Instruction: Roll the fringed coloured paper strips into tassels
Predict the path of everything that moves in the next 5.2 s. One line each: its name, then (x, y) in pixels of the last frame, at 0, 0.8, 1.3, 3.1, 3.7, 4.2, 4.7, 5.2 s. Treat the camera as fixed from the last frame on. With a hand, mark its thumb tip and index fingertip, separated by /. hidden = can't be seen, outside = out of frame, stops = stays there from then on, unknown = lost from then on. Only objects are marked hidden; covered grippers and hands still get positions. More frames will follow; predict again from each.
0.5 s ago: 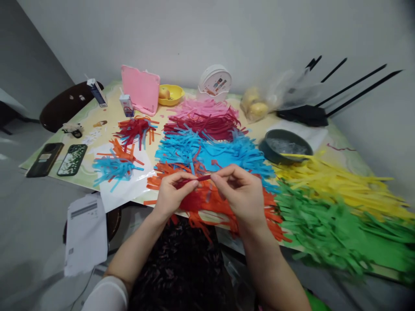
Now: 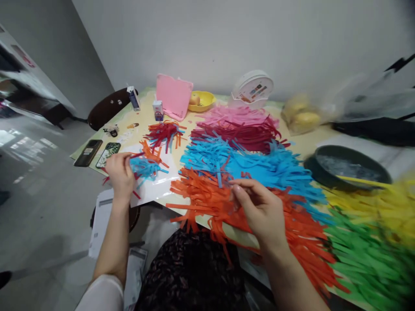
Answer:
dark red paper tassel: (121, 177) (138, 171) stops
pink fringed paper strip: hidden hidden hidden (208, 40) (228, 160) (246, 174) (259, 185) (265, 195)
left hand: (130, 160)/(134, 158) (205, 132)/(203, 134) (239, 134)/(242, 133) (190, 31)/(193, 28) (210, 162)/(218, 159) (221, 163)/(228, 159) (237, 185)/(246, 165) (235, 178)/(228, 181)
right hand: (235, 188)/(230, 186) (249, 115)/(248, 115) (250, 127)/(252, 123) unknown

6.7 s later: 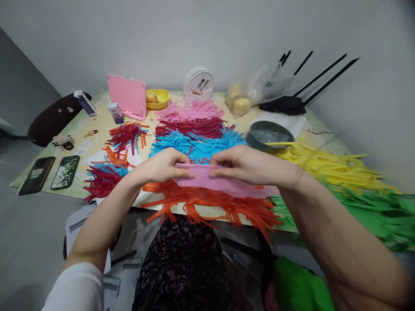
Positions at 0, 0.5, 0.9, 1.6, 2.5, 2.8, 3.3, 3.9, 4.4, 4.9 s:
pink fringed paper strip: (203, 176) (201, 175) (200, 176) (197, 174) (196, 175) (197, 176) (197, 176) (195, 182) (192, 176) (208, 153)
left hand: (196, 177)/(179, 178) (193, 178)/(179, 176) (183, 172)/(190, 169) (186, 175)/(178, 177) (184, 173)/(179, 178) (185, 177)/(185, 175) (185, 177)/(190, 175) (189, 183)/(193, 184) (187, 177)/(193, 176) (199, 153)/(202, 152)
right hand: (207, 175)/(221, 179) (210, 174)/(223, 177) (216, 172)/(211, 172) (212, 177)/(213, 179) (215, 177)/(210, 181) (210, 177)/(208, 176) (210, 176)/(206, 177) (211, 197)/(195, 193) (192, 180)/(191, 186) (209, 154)/(205, 155)

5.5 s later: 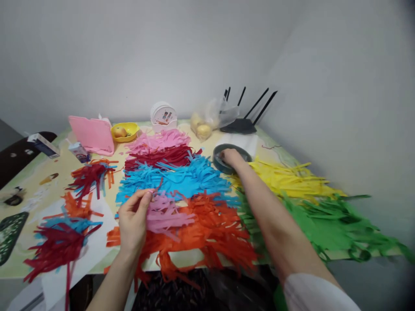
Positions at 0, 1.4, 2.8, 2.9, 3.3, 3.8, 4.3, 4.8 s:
pink fringed paper strip: (162, 213) (145, 250) (149, 246) (149, 247) (150, 245) (141, 238) (79, 185) (88, 181)
left hand: (150, 192)/(153, 194) (141, 233)/(141, 233) (145, 238)/(145, 240) (145, 239)/(146, 242) (152, 241)/(150, 234) (123, 225)/(130, 223) (98, 174)/(101, 176) (133, 153)/(133, 155)
right hand: (217, 159)/(219, 155) (148, 237)/(144, 234) (146, 237)/(149, 237) (146, 237)/(151, 241) (149, 235)/(152, 239) (146, 222)/(147, 226) (173, 154)/(175, 157) (172, 148)/(172, 149)

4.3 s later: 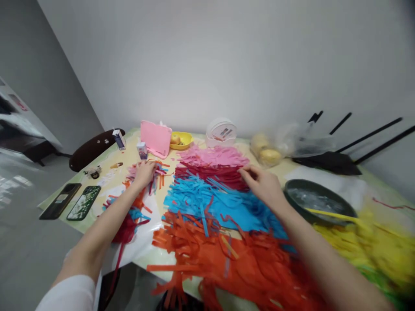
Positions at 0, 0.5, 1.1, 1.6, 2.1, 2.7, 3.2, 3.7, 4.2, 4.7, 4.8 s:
pink fringed paper strip: hidden hidden (221, 152) (215, 151) (187, 120) (200, 186) (214, 230) (222, 251) (229, 260) (225, 261) (223, 263)
left hand: (156, 168)/(157, 171) (191, 158)/(189, 160) (219, 157)/(217, 154) (212, 141)/(213, 139) (170, 103)/(172, 100) (193, 195)/(197, 194) (184, 224)/(196, 220) (190, 247)/(207, 234) (213, 267)/(200, 256) (217, 270)/(210, 248) (217, 263)/(209, 250)
right hand: (240, 171)/(238, 174) (228, 163)/(227, 163) (225, 155)/(226, 157) (217, 163)/(216, 157) (217, 153)/(219, 151) (205, 203)/(200, 183) (243, 244)/(228, 233) (254, 255)/(250, 265) (275, 265)/(257, 275) (225, 252)/(232, 260) (223, 254)/(234, 263)

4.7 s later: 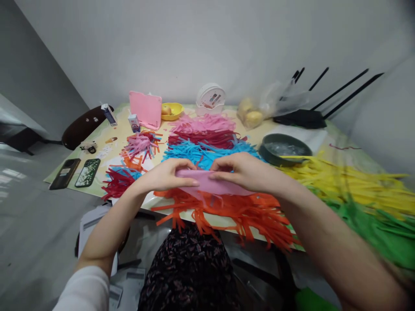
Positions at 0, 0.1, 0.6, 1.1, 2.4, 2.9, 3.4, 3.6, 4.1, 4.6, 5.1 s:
pink fringed paper strip: (206, 182) (205, 184) (204, 186) (203, 185) (200, 168) (199, 171) (201, 174) (202, 173) (203, 173) (204, 181) (204, 180)
left hand: (200, 185)/(196, 178) (200, 181)/(195, 180) (200, 180)/(192, 184) (198, 180)/(190, 181) (186, 170)/(186, 168) (188, 169)/(190, 169) (189, 170)/(183, 175) (191, 173)/(191, 171) (191, 173)/(196, 171) (196, 182)/(202, 180) (197, 184)/(203, 187)
right hand: (206, 176)/(212, 182) (205, 177)/(213, 184) (206, 180)/(213, 185) (208, 180)/(215, 183) (213, 169)/(210, 168) (214, 170)/(209, 170) (216, 174)/(212, 175) (215, 173)/(211, 172) (215, 173)/(213, 172) (223, 188)/(211, 193) (208, 182)/(204, 186)

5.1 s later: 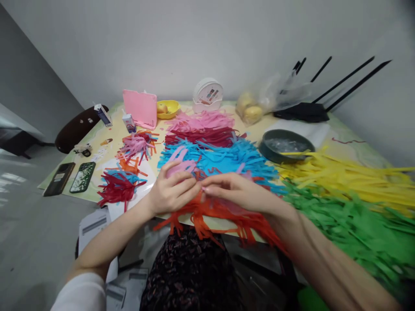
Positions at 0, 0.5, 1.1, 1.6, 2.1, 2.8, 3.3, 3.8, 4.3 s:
pink fringed paper strip: (201, 186) (202, 178) (184, 175) (185, 179) (184, 185) (179, 194) (184, 196) (187, 198) (189, 205)
left hand: (194, 190)/(201, 193) (196, 171)/(201, 172) (172, 147)/(174, 149) (185, 156)/(187, 155) (189, 176)/(191, 177) (178, 184)/(180, 186) (187, 186)/(189, 187) (189, 192)/(189, 192) (193, 197)/(189, 192)
right hand: (205, 189)/(202, 193) (201, 170)/(197, 173) (280, 127)/(279, 130) (275, 139)/(277, 144) (211, 175)/(210, 171) (225, 165)/(221, 162) (206, 178)/(203, 176) (192, 192)/(191, 195) (190, 194)/(189, 198)

